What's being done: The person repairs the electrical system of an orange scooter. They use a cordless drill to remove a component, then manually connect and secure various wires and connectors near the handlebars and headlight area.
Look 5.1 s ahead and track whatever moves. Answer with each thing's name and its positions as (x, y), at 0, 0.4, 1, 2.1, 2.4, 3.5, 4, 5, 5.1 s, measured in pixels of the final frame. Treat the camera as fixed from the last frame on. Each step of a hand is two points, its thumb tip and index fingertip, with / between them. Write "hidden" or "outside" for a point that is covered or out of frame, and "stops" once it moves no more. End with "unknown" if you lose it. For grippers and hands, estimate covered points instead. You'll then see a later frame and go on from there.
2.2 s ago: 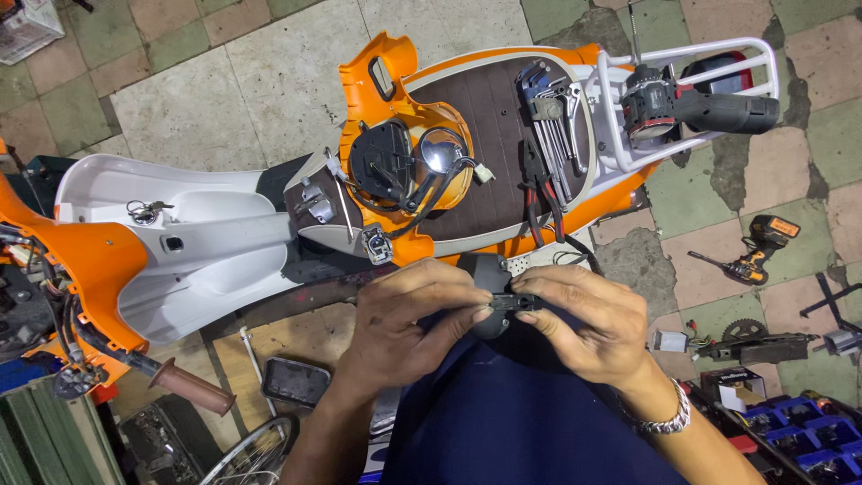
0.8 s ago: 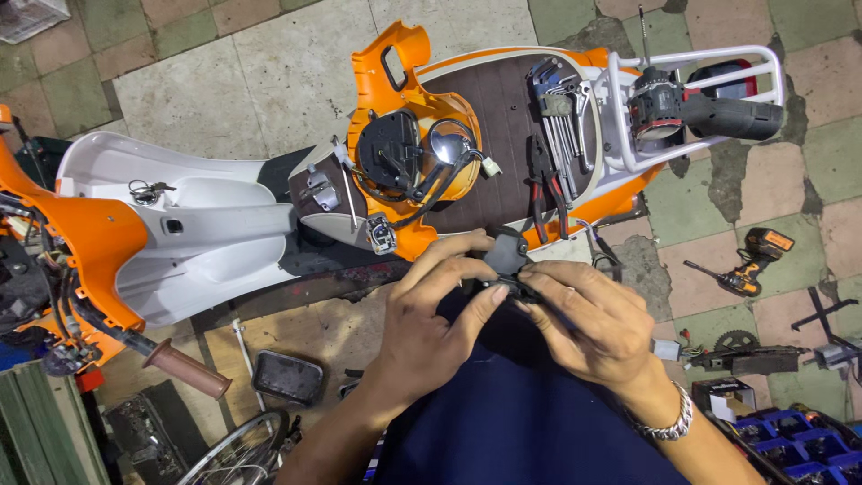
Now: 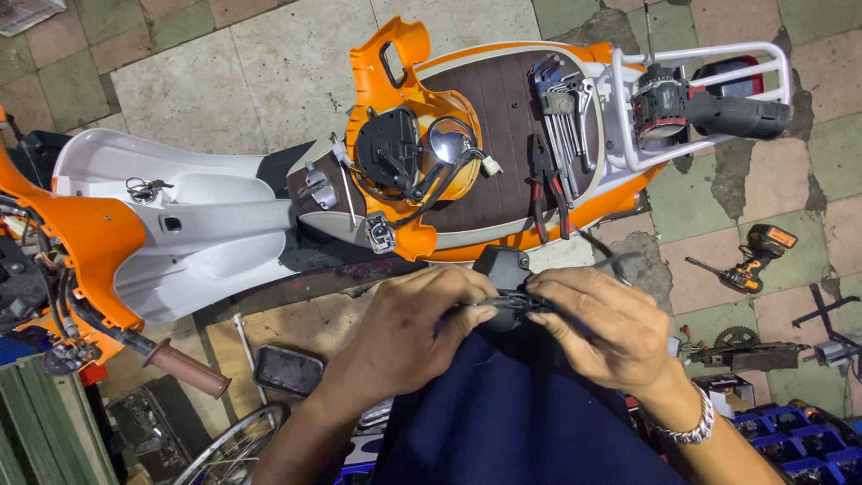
black handlebar switch housing with cable: (502, 283) (506, 292) (523, 356) (517, 357) (521, 360) (525, 373) (527, 382) (505, 339) (504, 340)
left hand: (487, 315)/(473, 303) (494, 332)/(491, 312) (487, 345)/(503, 324) (494, 331)/(501, 313) (514, 368)/(518, 321) (499, 364)/(496, 340) (498, 383)/(498, 370) (515, 384)/(472, 383) (515, 388)/(472, 386)
right hand: (532, 310)/(538, 285) (533, 317)/(539, 293) (540, 330)/(537, 309) (537, 330)/(505, 298) (530, 330)/(517, 330) (542, 353)/(539, 335) (553, 375)/(544, 350) (540, 383)/(539, 347) (538, 388)/(538, 353)

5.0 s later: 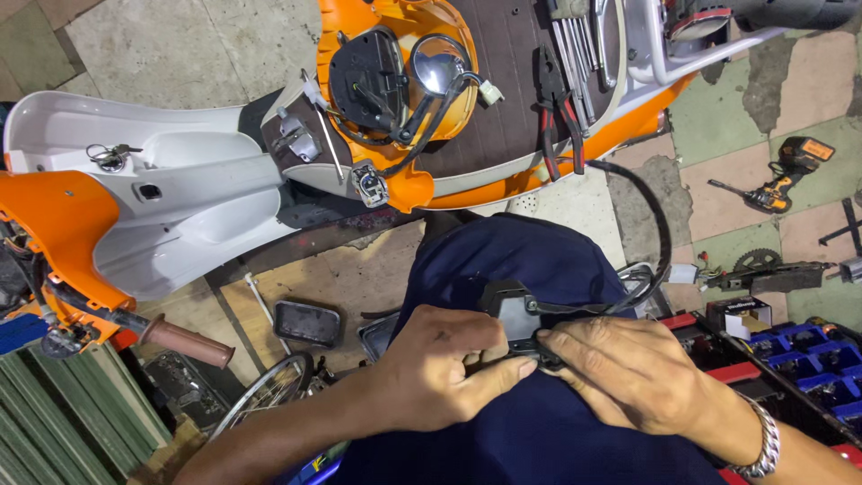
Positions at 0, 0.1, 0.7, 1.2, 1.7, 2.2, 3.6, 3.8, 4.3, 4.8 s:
black handlebar switch housing with cable: (516, 321) (515, 322) (516, 316) (516, 301) (509, 296) (509, 297) (494, 314) (492, 312) (498, 282) (512, 276)
left hand: (527, 370)/(479, 370) (527, 375)/(479, 372) (514, 347)/(499, 325) (526, 354)/(505, 350) (519, 352)/(499, 346) (518, 345)/(491, 344) (513, 325)/(503, 297) (510, 322)/(500, 292) (490, 268)/(512, 251) (506, 316)/(521, 246)
right hand: (553, 365)/(554, 329) (552, 370)/(552, 335) (560, 349)/(566, 319) (544, 350)/(553, 317) (538, 347)/(548, 317) (532, 349)/(541, 320) (546, 323)/(549, 307) (537, 328)/(543, 296) (540, 289)/(539, 266) (551, 278)/(546, 261)

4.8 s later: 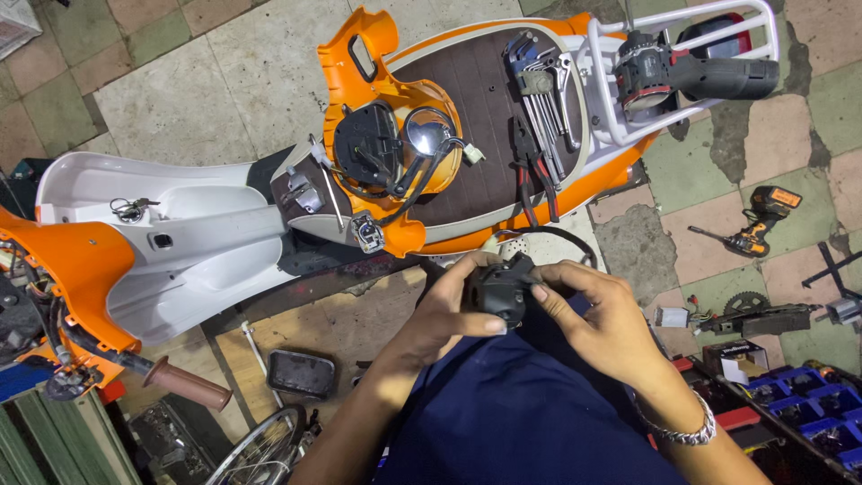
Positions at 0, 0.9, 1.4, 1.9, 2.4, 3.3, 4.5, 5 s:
black handlebar switch housing with cable: (501, 292) (611, 238) (621, 234) (589, 228) (565, 235) (559, 246) (539, 255) (528, 276)
silver brake lever: (564, 102) (564, 102) (583, 87) (572, 203) (512, 223) (495, 246) (503, 268) (499, 230)
left hand: (497, 327)/(509, 266) (545, 119)/(528, 116) (542, 123)/(518, 119) (524, 237)/(526, 227) (501, 240)/(512, 221) (472, 237)/(498, 222) (515, 278)/(531, 257) (499, 248)/(506, 234)
right hand: (536, 293)/(532, 278) (608, 255)/(614, 218) (627, 254)/(623, 195) (632, 194)/(578, 206) (604, 199)/(558, 211) (591, 201)/(542, 233) (575, 220)/(532, 243) (543, 279)/(532, 244)

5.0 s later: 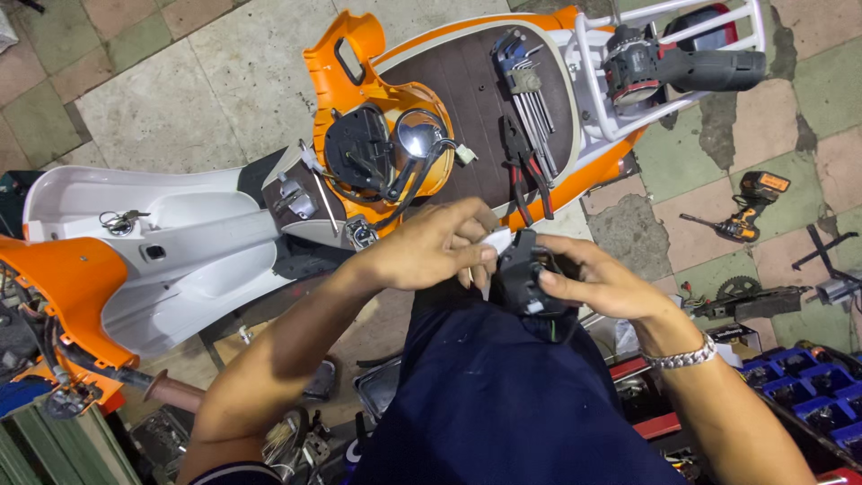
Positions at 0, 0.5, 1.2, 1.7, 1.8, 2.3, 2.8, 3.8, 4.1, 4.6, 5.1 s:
black handlebar switch housing with cable: (525, 276) (534, 300) (530, 307) (524, 307) (523, 307) (524, 305) (520, 310) (522, 311) (520, 315) (519, 313) (509, 307)
silver brake lever: (494, 242) (503, 269) (489, 286) (498, 291) (497, 283) (489, 272) stops
left hand: (495, 251)/(502, 235) (497, 282)/(492, 274) (500, 310)/(499, 274) (502, 315)/(491, 286) (497, 304)/(484, 282) (493, 285)/(494, 264) (486, 290)/(489, 273) (487, 279)/(479, 291) (486, 283)/(483, 292) (485, 283)/(474, 297) (480, 280)/(480, 285)
right hand: (540, 279)/(528, 243) (544, 286)/(518, 273) (552, 321)/(524, 296) (545, 316)/(520, 290) (539, 305)/(517, 285) (532, 286)/(515, 269) (526, 291)/(508, 281) (518, 282)/(511, 294) (513, 286)/(502, 288) (504, 282)/(496, 282) (498, 273)/(491, 281)

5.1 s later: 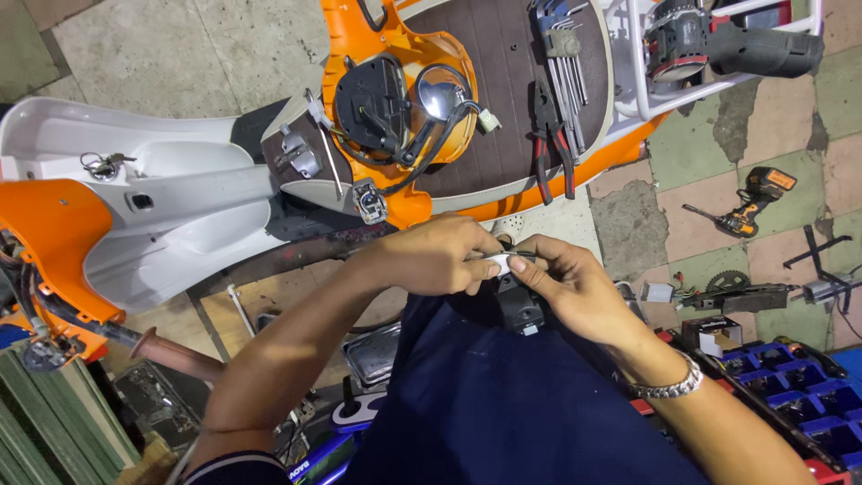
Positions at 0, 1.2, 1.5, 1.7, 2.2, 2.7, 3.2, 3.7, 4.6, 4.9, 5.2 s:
black handlebar switch housing with cable: (521, 299) (568, 225) (560, 229) (558, 227) (557, 226) (551, 230) (556, 228) (551, 226) (582, 224) (577, 230) (575, 232)
silver brake lever: (497, 263) (553, 149) (546, 155) (543, 152) (540, 149) (516, 150) (521, 154) (503, 145) (592, 152) (579, 147) (577, 131)
small metal nut: (510, 51) (510, 51) (510, 51) (510, 51) (510, 51) (510, 51) (510, 51) (510, 51) (502, 68) (541, 131) (595, 220)
left hand: (496, 271)/(493, 275) (439, 106)/(435, 68) (425, 122)/(431, 99) (442, 121)/(436, 102) (482, 135)/(476, 123) (567, 216)/(561, 209) (553, 206)/(532, 191) (540, 189)/(533, 184) (503, 81)/(498, 64) (524, 158)/(522, 143) (553, 226)/(560, 208)
right hand: (513, 264)/(504, 271) (601, 187)/(583, 190) (592, 192)/(574, 192) (589, 191)/(571, 189) (588, 190)/(571, 190) (573, 191)/(564, 190) (578, 196)/(567, 185) (528, 269)/(578, 186) (632, 232)/(570, 193) (628, 233)/(563, 200) (622, 229)/(560, 199)

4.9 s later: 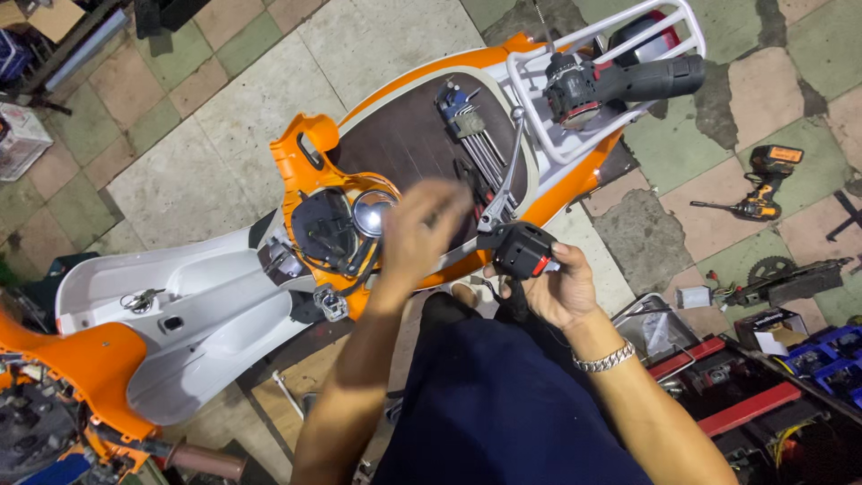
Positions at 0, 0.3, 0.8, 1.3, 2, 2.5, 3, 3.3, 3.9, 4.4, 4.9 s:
silver brake lever: (506, 185) (498, 173) (494, 178) (478, 196) (470, 194) (473, 185) (466, 190) (457, 196) stops
small metal nut: (464, 177) (489, 237) (504, 247) (506, 258) (497, 260) (494, 253) (491, 262) stops
left hand: (461, 201)/(459, 190) (485, 249)/(486, 234) (496, 252)/(495, 237) (498, 268)/(498, 251) (493, 269)/(488, 250) (491, 268)/(491, 245) (491, 273)/(484, 255) (488, 276)/(481, 258) (487, 274)/(478, 260) (486, 279)/(482, 260) (489, 275)/(486, 252)
right hand: (560, 246)/(508, 228) (550, 243)/(503, 228) (557, 243)/(506, 234) (555, 240)/(503, 250) (555, 233)/(502, 254) (558, 227)/(502, 246) (552, 233)/(499, 251) (545, 234)/(494, 254) (547, 233)/(495, 252) (544, 238)/(495, 258) (548, 230)/(495, 259)

